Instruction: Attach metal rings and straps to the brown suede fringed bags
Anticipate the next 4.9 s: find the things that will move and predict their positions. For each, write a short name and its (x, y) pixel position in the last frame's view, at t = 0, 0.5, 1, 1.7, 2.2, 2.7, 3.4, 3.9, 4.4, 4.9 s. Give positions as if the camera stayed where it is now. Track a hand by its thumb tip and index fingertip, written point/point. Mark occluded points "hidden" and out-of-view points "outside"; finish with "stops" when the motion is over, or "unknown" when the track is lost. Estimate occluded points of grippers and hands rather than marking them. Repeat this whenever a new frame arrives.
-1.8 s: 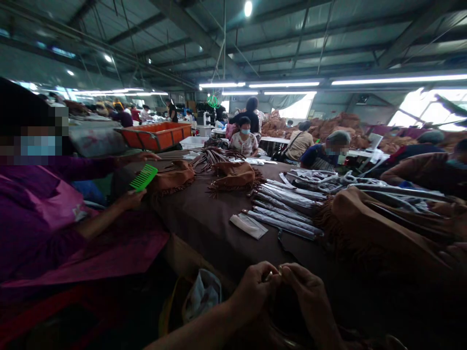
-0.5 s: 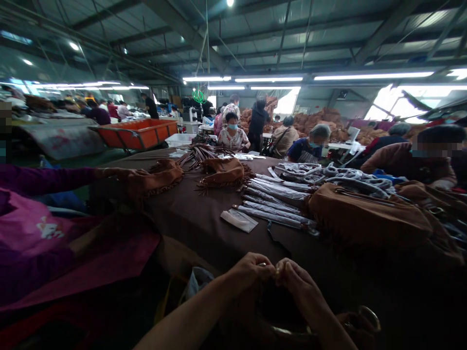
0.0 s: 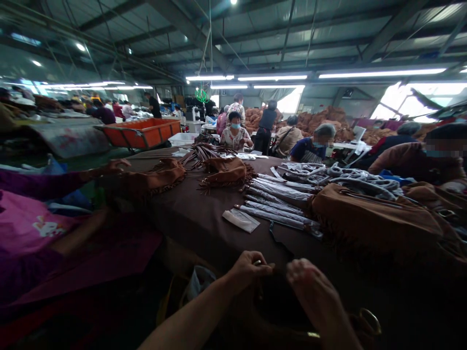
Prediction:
brown suede fringed bag: (281, 321) (300, 347) (299, 346) outside outside outside outside outside (267, 316) (265, 312)
gold metal ring: hidden hidden hidden hidden hidden hidden (347, 296) (345, 293) (295, 271) (258, 255)
left hand: (275, 271)/(266, 271) (288, 268)/(279, 271) (289, 280)/(283, 279) (276, 257)/(272, 241) (324, 324)/(325, 321) (343, 298)/(333, 292) (362, 304)/(353, 303) (354, 298)/(350, 298) (261, 250)/(260, 243) (262, 266)/(258, 254)
right hand: (309, 267)/(306, 279) (326, 260)/(327, 268) (288, 272)/(294, 289) (336, 321)/(340, 322) (349, 326)/(349, 325) (341, 314)/(338, 311) (348, 287)/(346, 296) (349, 287)/(346, 291) (298, 264)/(292, 258) (260, 259)/(260, 252)

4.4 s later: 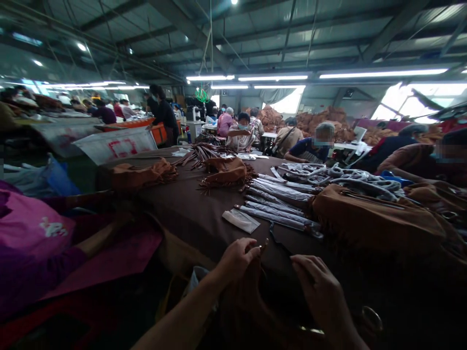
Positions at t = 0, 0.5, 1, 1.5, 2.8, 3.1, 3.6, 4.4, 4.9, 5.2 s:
brown suede fringed bag: (266, 319) (264, 314) (265, 321) (265, 323) (265, 328) (265, 328) (265, 327) (265, 328) stops
gold metal ring: (295, 273) (258, 256) (260, 262) hidden (263, 268) (265, 269) (265, 268) (265, 269) stops
left hand: (260, 251)/(260, 244) (262, 267)/(258, 255) (267, 277)/(260, 263) (268, 290)/(262, 269) (272, 291)/(260, 268) (271, 288)/(260, 267) (272, 288)/(262, 268) (271, 289)/(264, 272) stops
right hand: (298, 266)/(292, 260) (259, 260)/(260, 253) (260, 264)/(259, 256) (260, 268)/(264, 261) (262, 270)/(261, 263) (261, 274)/(262, 260) (264, 271)/(264, 261) (264, 274)/(264, 265) (263, 274)/(264, 264) (264, 274)/(260, 268)

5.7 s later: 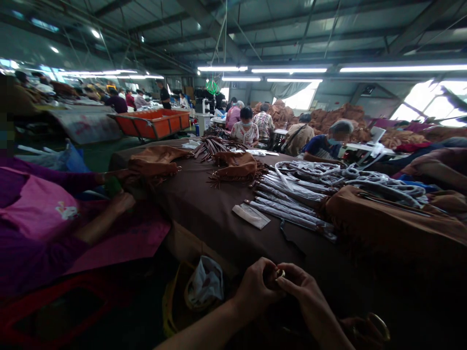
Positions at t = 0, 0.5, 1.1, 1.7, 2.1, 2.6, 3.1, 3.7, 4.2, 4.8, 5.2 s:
brown suede fringed bag: (281, 329) (278, 327) (277, 323) (279, 315) (283, 313) (283, 314) (290, 291) (284, 297) (279, 302) (284, 313) (286, 317)
gold metal ring: (279, 275) (277, 270) (279, 270) (280, 266) (282, 268) (281, 268) (278, 265) (275, 265) (273, 264) (278, 273) (281, 280)
strap in white wrapping: hidden hidden hidden hidden hidden hidden hidden (289, 216) (309, 238) (322, 274) (326, 279)
left hand: (285, 293)/(277, 273) (284, 289)/(276, 270) (285, 288)/(274, 264) (282, 282)/(282, 264) (284, 282)/(284, 268) (286, 280)/(283, 268) (283, 276)/(283, 269) (271, 268)/(277, 268) (275, 273)/(276, 261) (281, 284)/(277, 271) (285, 295)/(279, 275)
right hand: (280, 278)/(277, 269) (278, 272)/(276, 264) (276, 273)/(280, 262) (282, 267)/(286, 253) (283, 270)/(283, 278) (283, 271)/(282, 275) (280, 234)/(284, 246) (248, 201)/(250, 203) (266, 224)/(269, 229) (274, 252)/(283, 259) (276, 258)/(288, 267)

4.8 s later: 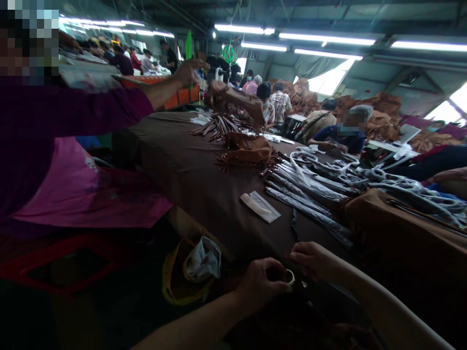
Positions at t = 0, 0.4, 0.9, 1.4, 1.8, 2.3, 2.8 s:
brown suede fringed bag: (292, 323) (293, 326) (293, 329) (296, 335) (301, 340) (301, 336) (298, 339)
gold metal ring: (289, 277) (290, 284) (290, 283) (295, 293) (297, 303) (297, 292) (294, 289)
strap in white wrapping: (343, 290) (347, 297) (346, 298) (349, 298) (350, 301) (369, 325) (368, 337)
left hand: (292, 291)/(287, 275) (294, 302)/(288, 278) (294, 301)/(289, 280) (300, 313)/(293, 286) (303, 326)/(297, 297) (300, 314)/(292, 289) (295, 289)/(290, 291)
right hand: (287, 254)/(294, 262) (288, 261)/(299, 271) (289, 266)/(300, 277) (294, 274)/(302, 284) (300, 290)/(305, 296) (301, 284)/(311, 297) (299, 283)/(312, 297)

